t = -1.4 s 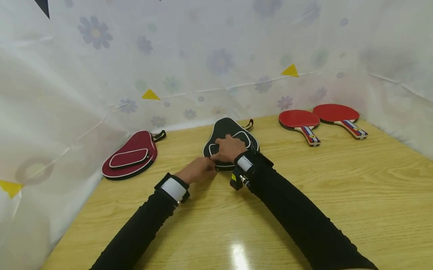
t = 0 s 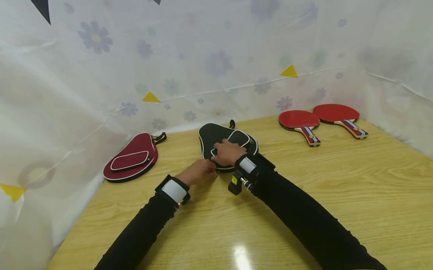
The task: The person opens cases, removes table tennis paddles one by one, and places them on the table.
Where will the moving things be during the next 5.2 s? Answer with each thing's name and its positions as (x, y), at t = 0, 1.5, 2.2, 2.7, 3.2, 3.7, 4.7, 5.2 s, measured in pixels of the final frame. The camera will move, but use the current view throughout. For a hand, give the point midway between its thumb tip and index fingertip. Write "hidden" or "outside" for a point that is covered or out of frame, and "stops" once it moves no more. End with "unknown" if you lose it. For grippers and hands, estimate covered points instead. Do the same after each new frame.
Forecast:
right hand: (215, 152) (227, 158) (227, 145) (229, 147) (230, 146) (230, 146) (233, 144) (234, 144)

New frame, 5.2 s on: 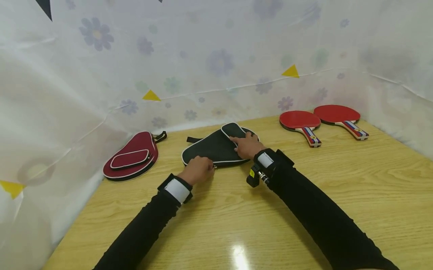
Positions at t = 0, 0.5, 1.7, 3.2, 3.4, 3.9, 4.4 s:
right hand: (234, 143) (230, 148) (236, 143) (224, 143) (225, 142) (224, 142) (227, 144)

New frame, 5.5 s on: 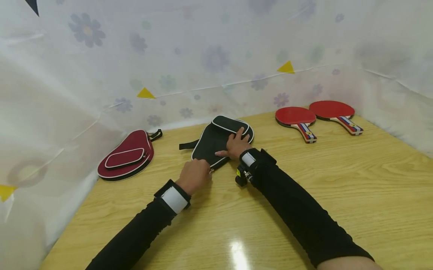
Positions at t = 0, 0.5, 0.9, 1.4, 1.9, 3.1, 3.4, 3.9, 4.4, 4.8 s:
black paddle case with white piping: (221, 141) (221, 141) (221, 140) (221, 140) (220, 141) (217, 141) (217, 141) (213, 142) stops
left hand: (210, 176) (211, 177) (210, 177) (212, 177) (216, 178) (221, 178) (218, 177) (216, 177) (218, 177) (221, 179)

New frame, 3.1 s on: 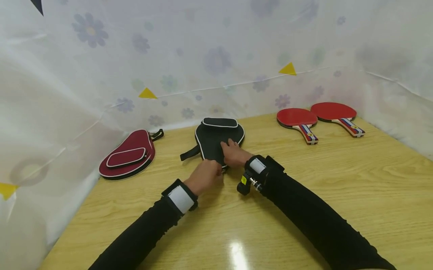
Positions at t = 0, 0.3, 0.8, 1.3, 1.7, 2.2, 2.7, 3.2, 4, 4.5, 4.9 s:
left hand: (221, 178) (219, 177) (217, 177) (218, 177) (222, 179) (220, 178) (215, 177) (211, 176) (210, 173) (213, 145) (214, 146)

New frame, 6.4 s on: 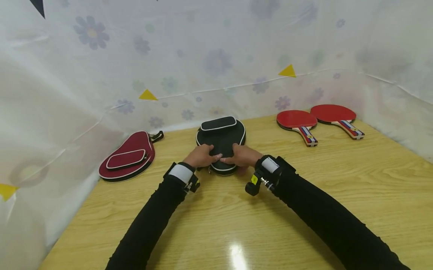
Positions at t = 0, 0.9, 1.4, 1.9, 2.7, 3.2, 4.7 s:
black paddle case with white piping: (221, 143) (221, 143) (216, 141) (208, 145) (201, 152) stops
left hand: (219, 150) (236, 155) (218, 141) unknown
right hand: (230, 152) (246, 138) (225, 141) (212, 162) (213, 164) (217, 164) (222, 154)

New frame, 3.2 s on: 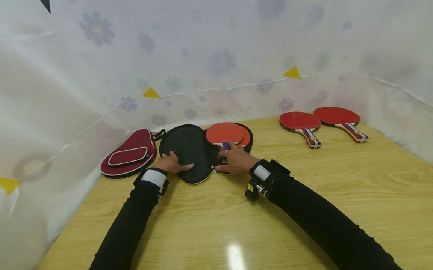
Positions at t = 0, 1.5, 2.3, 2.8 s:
orange-red paddle with purple handle: (225, 138) (225, 138) (232, 133) (266, 127)
left hand: (182, 158) (196, 161) stops
right hand: (220, 164) (225, 154) (236, 150) (269, 140)

